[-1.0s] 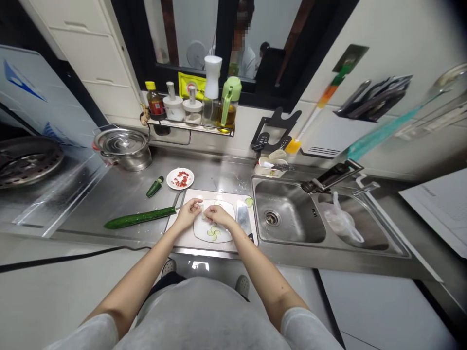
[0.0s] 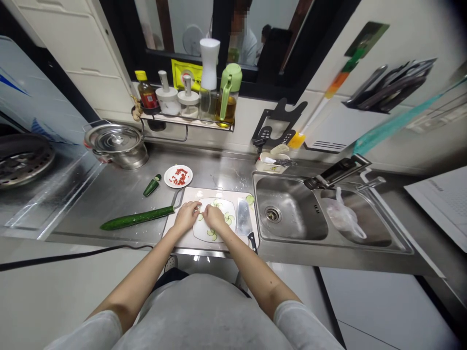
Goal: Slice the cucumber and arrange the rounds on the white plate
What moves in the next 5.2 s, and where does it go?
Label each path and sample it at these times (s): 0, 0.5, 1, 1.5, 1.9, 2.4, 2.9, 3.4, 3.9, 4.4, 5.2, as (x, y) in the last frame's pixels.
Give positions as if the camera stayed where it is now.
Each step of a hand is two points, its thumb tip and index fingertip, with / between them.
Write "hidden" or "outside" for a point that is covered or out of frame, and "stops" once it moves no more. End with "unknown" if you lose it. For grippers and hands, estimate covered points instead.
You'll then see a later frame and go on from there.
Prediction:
thin cucumber slice: hidden hidden hidden hidden hidden hidden hidden (185, 220) (185, 220) (186, 220) (203, 215)
left hand: (197, 211)/(201, 204) (197, 211)/(202, 207) (197, 212)/(203, 208) (197, 213)/(204, 209) (197, 212)/(203, 209) (198, 212)/(203, 209) (188, 210)/(191, 206) (181, 221)/(180, 216) (183, 220)/(182, 216) (184, 221)/(184, 220) (203, 219)/(199, 212)
right hand: (204, 212)/(205, 212) (202, 218)/(202, 215) (203, 219)/(202, 214) (203, 221)/(202, 216) (203, 219)/(201, 217) (203, 220)/(201, 217) (208, 217)/(206, 210) (214, 220)/(211, 219) (210, 233)/(206, 232) (198, 255)/(195, 256) (206, 216)/(204, 213)

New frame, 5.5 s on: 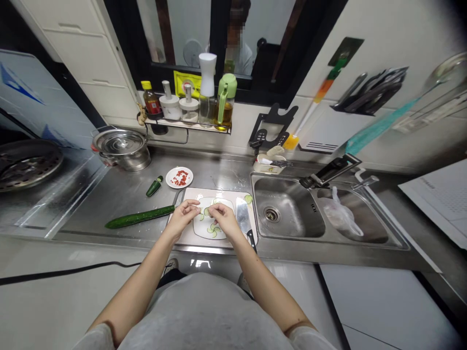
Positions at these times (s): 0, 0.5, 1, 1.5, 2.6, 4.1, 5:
left hand: (202, 208)/(199, 204) (204, 206)/(206, 207) (206, 211)/(202, 203) (204, 213)/(203, 203) (199, 217)/(200, 215) (198, 212)/(198, 209) (200, 211)/(199, 211)

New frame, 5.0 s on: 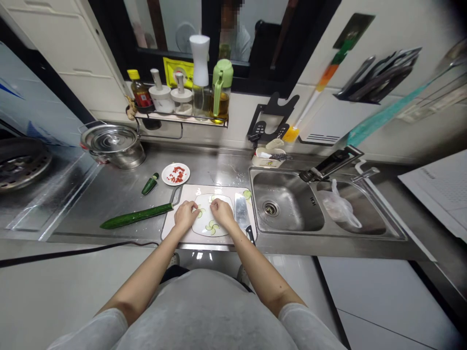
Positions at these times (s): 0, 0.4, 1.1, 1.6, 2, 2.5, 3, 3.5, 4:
small red chili piece: hidden hidden hidden hidden hidden hidden hidden (178, 165) (175, 175)
left hand: (198, 209)/(197, 208) (197, 207)/(196, 207) (187, 219)/(186, 220) (186, 217)/(188, 218) (182, 216)/(184, 218) (173, 213)/(174, 215) (172, 215)/(174, 216) (174, 211)/(176, 213) (175, 177)/(175, 174)
right hand: (213, 206)/(211, 205) (221, 203)/(219, 203) (245, 212)/(244, 213) (215, 186)/(214, 187) (181, 172)/(180, 175) (179, 166)/(177, 167) unknown

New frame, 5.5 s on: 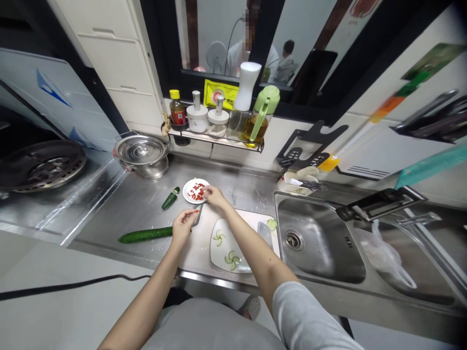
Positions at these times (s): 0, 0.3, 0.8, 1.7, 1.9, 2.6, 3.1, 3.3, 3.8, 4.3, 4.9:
small red chili piece: (198, 211) (197, 215) (195, 220) (232, 246) (238, 238) (236, 229) stops
left hand: (197, 213)/(196, 211) (198, 216)/(197, 215) (194, 220)/(194, 220) (230, 247)/(231, 243) (229, 240)/(229, 233) (232, 225)/(230, 225) (234, 226)/(230, 226) (233, 226)/(231, 226) (233, 226)/(230, 226) (228, 224)/(226, 224) (208, 233)/(208, 233)

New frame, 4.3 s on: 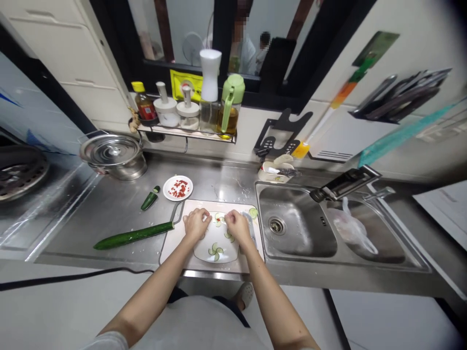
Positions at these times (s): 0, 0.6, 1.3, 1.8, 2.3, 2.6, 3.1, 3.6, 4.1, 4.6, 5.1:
small red chili piece: hidden hidden hidden (173, 192) (193, 207) (211, 227) (232, 234) stops
left hand: (209, 216)/(208, 216) (188, 227)/(189, 227) (175, 230)/(177, 230) (173, 231)/(175, 230) (190, 228)/(191, 228) (208, 227)/(209, 230) (222, 230)/(221, 230) stops
right hand: (226, 215)/(226, 218) (195, 197)/(193, 199) (177, 191)/(176, 193) (176, 190)/(177, 191) (194, 206)/(197, 208) (215, 226)/(217, 227) (233, 232)/(234, 234) (232, 233)/(232, 235) (232, 234)/(233, 235) (234, 233)/(233, 234) (239, 231)/(238, 233)

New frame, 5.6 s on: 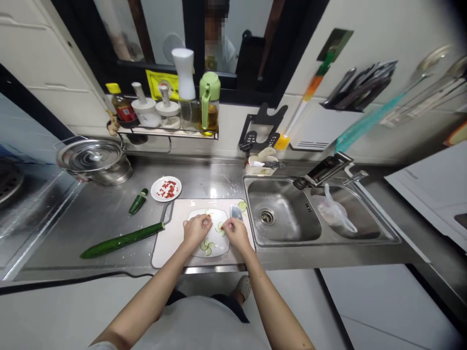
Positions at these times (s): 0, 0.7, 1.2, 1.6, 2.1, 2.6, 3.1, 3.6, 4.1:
small red chili piece: hidden hidden hidden hidden (172, 192) (197, 214) (203, 229) (206, 236) (214, 239)
left hand: (211, 222)/(210, 222) (158, 192)/(158, 193) (160, 194)/(161, 195) (159, 191)/(159, 195) (170, 192)/(171, 195) (195, 216)/(194, 217) (200, 229)/(200, 230) (195, 235)/(197, 228) (194, 238)/(196, 232)
right hand: (225, 223)/(225, 227) (219, 225)/(218, 228) (222, 226)/(221, 227) (221, 227)/(219, 229) (220, 223)/(219, 226) (204, 213)/(204, 217) (206, 229)/(204, 230) (209, 236)/(208, 238) (217, 238)/(215, 241)

